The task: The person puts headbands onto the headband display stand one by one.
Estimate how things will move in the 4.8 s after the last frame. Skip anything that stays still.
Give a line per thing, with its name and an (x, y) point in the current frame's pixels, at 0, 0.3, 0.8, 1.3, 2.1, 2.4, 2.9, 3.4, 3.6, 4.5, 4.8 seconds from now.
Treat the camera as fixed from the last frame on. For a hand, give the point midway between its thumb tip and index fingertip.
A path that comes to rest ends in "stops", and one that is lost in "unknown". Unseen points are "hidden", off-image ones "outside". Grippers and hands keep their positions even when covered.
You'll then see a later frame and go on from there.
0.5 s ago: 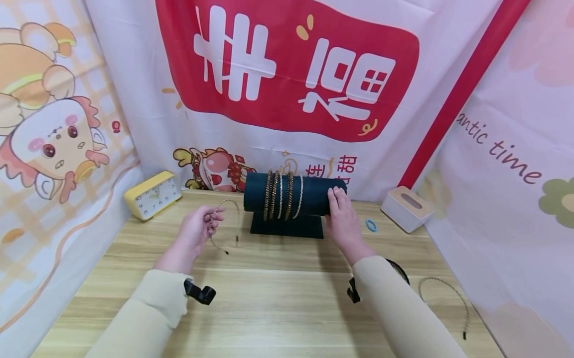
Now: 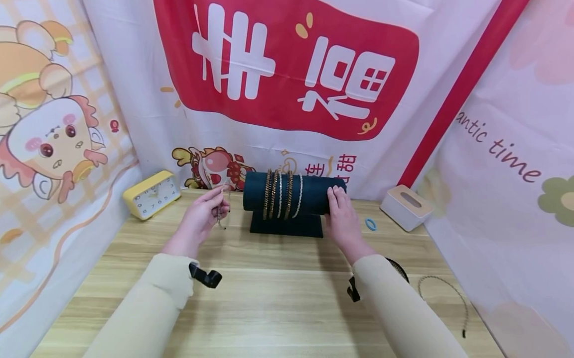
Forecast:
thin pale beaded headband: (222, 204) (237, 193) (249, 187) (260, 189) (260, 193) (262, 192) (262, 192) (262, 192) (262, 192) hidden hidden
dark rhinestone headband: (398, 270) (398, 270) (398, 270) (398, 270) (398, 270) (393, 271) (385, 274) (377, 246) (382, 231) (346, 193) (338, 192)
left hand: (220, 190) (232, 178) (246, 176) (255, 184) (254, 192) stops
right hand: (323, 200) (322, 200) (323, 200) (323, 200) (323, 200) (331, 200) (388, 257) (383, 235) (384, 212) (344, 167) (335, 170)

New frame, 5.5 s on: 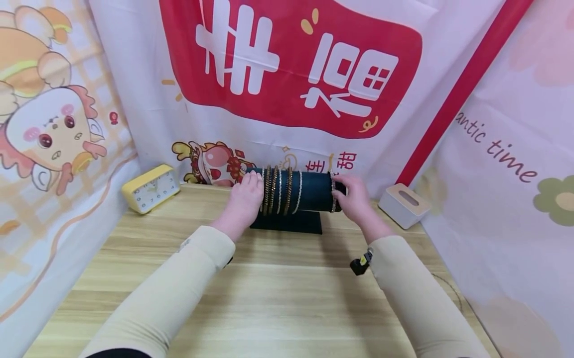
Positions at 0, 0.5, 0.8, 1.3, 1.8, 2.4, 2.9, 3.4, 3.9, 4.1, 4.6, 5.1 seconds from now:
dark rhinestone headband: (334, 192) (332, 192) (329, 192) (307, 192) stops
thin gold headband with black tips: (448, 290) (448, 290) (448, 290) (448, 290) (448, 290) (448, 290) (438, 294) (422, 249) (388, 211) (377, 199) (350, 192) (343, 191)
right hand: (327, 184) (326, 195) (321, 194) (300, 193) (323, 193) (431, 264) (431, 276) (416, 232) (380, 195) (363, 185) (342, 172) (330, 170)

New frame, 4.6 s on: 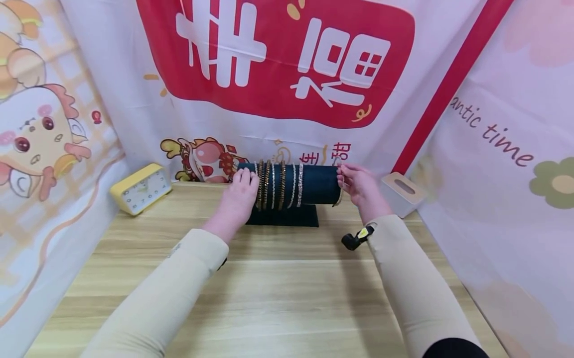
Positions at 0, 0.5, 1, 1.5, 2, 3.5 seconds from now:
thin gold headband with black tips: (340, 186) (333, 185) (334, 186) (327, 186) (323, 187) hidden
right hand: (336, 164) (323, 162) (330, 163) (321, 167) (322, 175) unknown

